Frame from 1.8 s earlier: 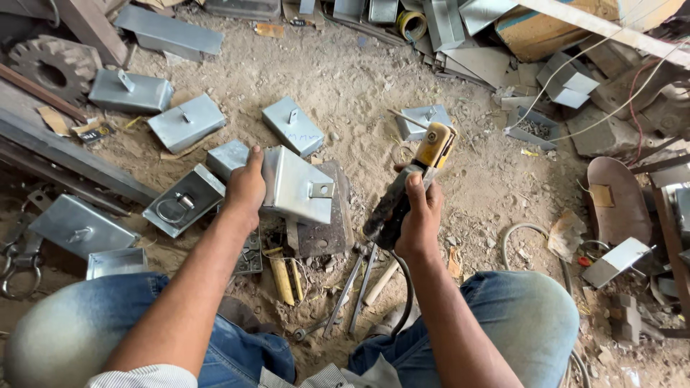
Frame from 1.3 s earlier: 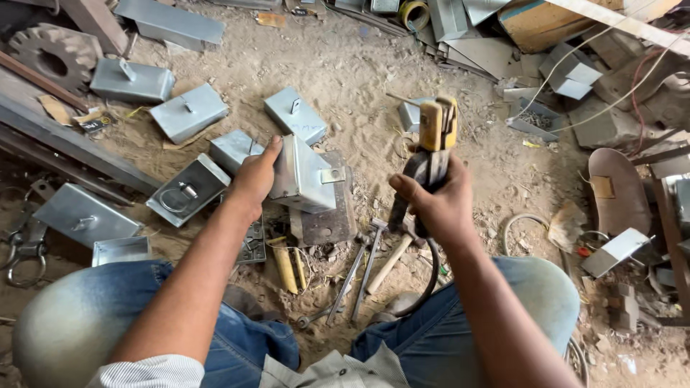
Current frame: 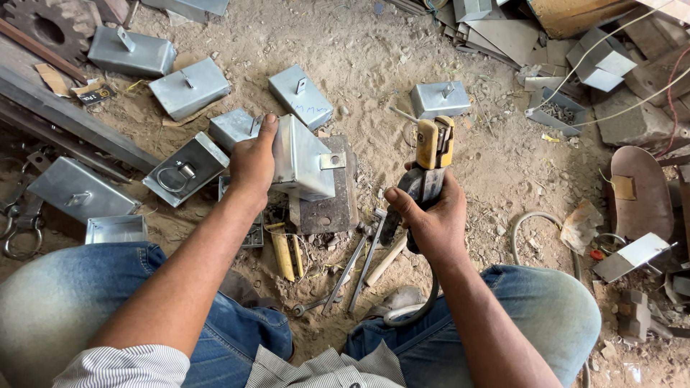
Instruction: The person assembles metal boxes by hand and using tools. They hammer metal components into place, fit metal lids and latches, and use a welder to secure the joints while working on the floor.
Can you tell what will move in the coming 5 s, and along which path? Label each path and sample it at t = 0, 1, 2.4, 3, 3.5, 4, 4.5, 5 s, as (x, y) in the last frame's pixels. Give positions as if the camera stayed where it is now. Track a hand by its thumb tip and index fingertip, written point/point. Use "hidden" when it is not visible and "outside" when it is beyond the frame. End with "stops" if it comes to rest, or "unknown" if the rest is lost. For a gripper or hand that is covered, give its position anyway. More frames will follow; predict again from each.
galvanized metal box with ring and tab: (301, 160) (312, 144) (314, 168) (317, 177) (314, 180) stops
ball-peen hammer with metal handle: (347, 266) (347, 266) (514, 97) (425, 153) (412, 172) (432, 144) (382, 167) (386, 164)
left hand: (269, 120)/(284, 148) (304, 131)/(312, 143) (306, 138)/(310, 157) (325, 158)/(310, 174) (323, 158)/(306, 176) (321, 161)/(311, 175) (319, 165)/(309, 178) (323, 165)/(301, 180)
right hand: (386, 193)/(409, 174) (432, 232)/(435, 228) (524, 141)/(493, 131) (434, 178)/(419, 197) (433, 192)/(429, 225) (447, 171)/(427, 198) (393, 181)/(399, 211) (401, 180)/(404, 211)

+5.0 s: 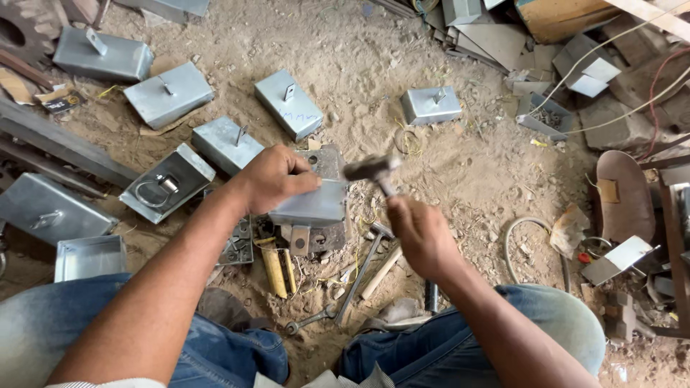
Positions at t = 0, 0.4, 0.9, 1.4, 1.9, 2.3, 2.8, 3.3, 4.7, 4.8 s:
galvanized metal box with ring and tab: (310, 203) (313, 203) (311, 201) (311, 202) (311, 204) (309, 203) (309, 200) (304, 210) (309, 181) (309, 178)
ball-peen hammer with metal handle: (386, 189) (409, 188) (380, 201) (389, 185) (379, 193) (428, 202) (421, 220) (418, 183) (430, 205) (392, 198)
left hand: (319, 185)/(295, 199) (321, 183)/(295, 199) (320, 181)/(299, 196) (318, 182)/(308, 195) (320, 183)/(304, 199) (318, 178)/(290, 195) (314, 176)/(304, 191) (317, 216)/(311, 202) (313, 195)/(307, 195) (312, 194)/(307, 197)
right hand: (399, 200)/(401, 230) (416, 204)/(413, 227) (389, 211)/(398, 237) (397, 198)/(397, 227) (388, 203)/(394, 233) (429, 209)/(414, 216) (427, 232)/(419, 243) (424, 190)/(426, 222) (427, 210)/(414, 224) (408, 215)/(410, 235)

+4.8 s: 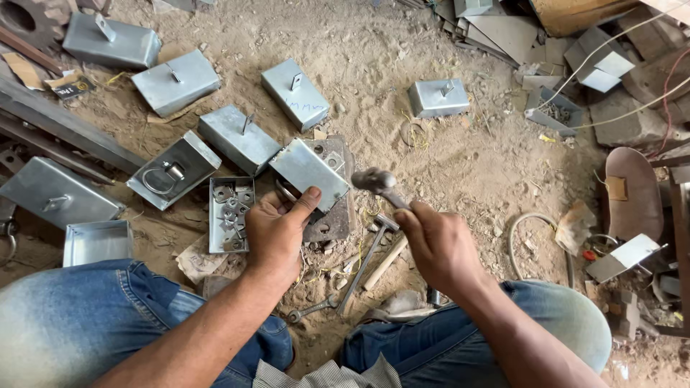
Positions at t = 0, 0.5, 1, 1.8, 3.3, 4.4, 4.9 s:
galvanized metal box with ring and tab: (310, 177) (306, 177) (307, 179) (308, 180) (310, 180) (313, 172) (303, 189)
ball-peen hammer with metal handle: (395, 199) (399, 203) (381, 207) (386, 216) (379, 200) (383, 201) (416, 177)
left hand: (313, 193)/(308, 196) (310, 193)/(307, 197) (299, 187)/(297, 204) (306, 189)/(306, 204) (293, 198)/(300, 210) (337, 217)/(325, 209) (302, 174)/(298, 177)
right hand: (410, 216)/(412, 236) (410, 216)/(411, 234) (392, 222)/(403, 243) (395, 223)/(397, 231) (388, 216)/(397, 239) (392, 217)/(398, 236) (423, 195)/(417, 224)

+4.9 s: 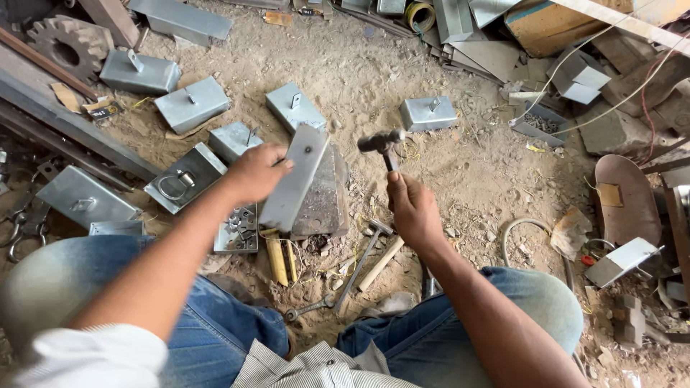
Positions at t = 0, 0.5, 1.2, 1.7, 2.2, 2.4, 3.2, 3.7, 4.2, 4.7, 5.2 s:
galvanized metal box with ring and tab: (292, 178) (274, 204) (280, 207) (283, 205) (283, 207) (283, 209) (290, 200) (323, 182) (278, 205) (272, 197) (278, 195)
ball-peen hammer with metal handle: (388, 161) (415, 175) (365, 172) (355, 179) (354, 169) (362, 171) (387, 151) (397, 147) (381, 152) (355, 181) (364, 177)
left hand: (291, 164)/(289, 168) (293, 190)/(283, 192) (300, 189)/(291, 192) (301, 188)/(290, 193) (301, 190)/(290, 194) (300, 191)/(291, 195) (289, 207)/(290, 194) (298, 206)/(301, 194) (298, 189)/(291, 192) (299, 185)/(274, 185) (302, 184)/(283, 186)
right hand: (395, 176)/(392, 204) (395, 181)/(387, 198) (367, 179)/(366, 195) (362, 183)/(366, 203) (362, 174)/(365, 197) (360, 176)/(364, 199) (392, 164)/(389, 188) (400, 156)/(393, 179) (389, 162)/(382, 187) (366, 188)/(366, 216) (363, 182)/(362, 204)

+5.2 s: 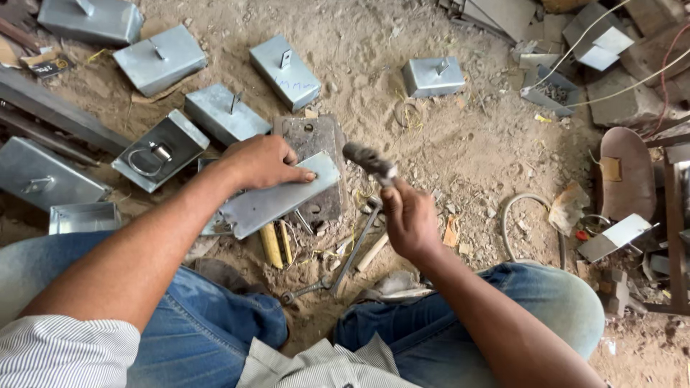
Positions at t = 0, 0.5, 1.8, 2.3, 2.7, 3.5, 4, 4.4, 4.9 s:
galvanized metal box with ring and tab: (282, 195) (281, 196) (283, 198) (283, 198) (326, 159) (316, 202) (268, 165) (275, 167) (277, 168)
ball-peen hammer with metal handle: (383, 178) (361, 175) (357, 173) (388, 147) (404, 162) (393, 153) (388, 157) (374, 171) (357, 183)
left hand: (311, 184)/(288, 183) (313, 183)/(290, 180) (316, 186)/(295, 181) (314, 197)/(293, 187) (327, 169)/(318, 182) (324, 195)/(323, 173) (269, 154)/(289, 144) (292, 163)/(305, 139) (293, 163)/(307, 140)
right hand: (383, 186)/(378, 207) (375, 184)/(372, 208) (373, 181)/(375, 205) (395, 159)/(386, 187) (392, 161)/(391, 177) (356, 196)/(380, 184) (387, 166)/(382, 187) (380, 177)/(375, 197) (365, 181)/(372, 201)

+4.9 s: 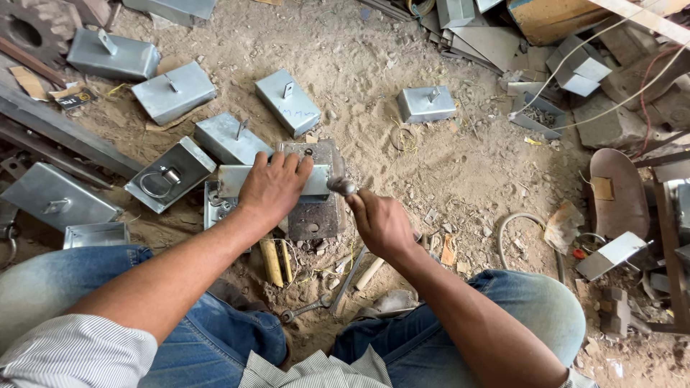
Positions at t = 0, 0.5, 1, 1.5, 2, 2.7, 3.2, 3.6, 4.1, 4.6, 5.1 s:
galvanized metal box with ring and tab: (275, 182) (278, 186) (279, 183) (278, 185) (282, 185) (306, 196) (314, 187) (273, 175) stops
ball-peen hammer with metal handle: (350, 195) (366, 184) (355, 187) (364, 172) (356, 177) (406, 163) (410, 155) (384, 186) (345, 195) (355, 193) (351, 191)
left hand: (289, 177)/(303, 155) (292, 181)/(296, 160) (288, 182)/(299, 160) (295, 183)/(301, 163) (290, 189)/(303, 167) (289, 170)/(324, 152) (302, 172)/(319, 146) (288, 169)/(301, 152) (288, 173)/(294, 160) (287, 175)/(302, 154) (291, 177)/(298, 163)
right hand: (357, 193)/(365, 212) (365, 183)/(362, 201) (361, 186)/(363, 207) (365, 176)/(360, 194) (361, 176)/(363, 199) (411, 160)/(404, 190) (411, 157)/(401, 184) (380, 189)/(373, 201) (353, 192)/(352, 207) (363, 194)/(364, 210) (356, 192)/(358, 204)

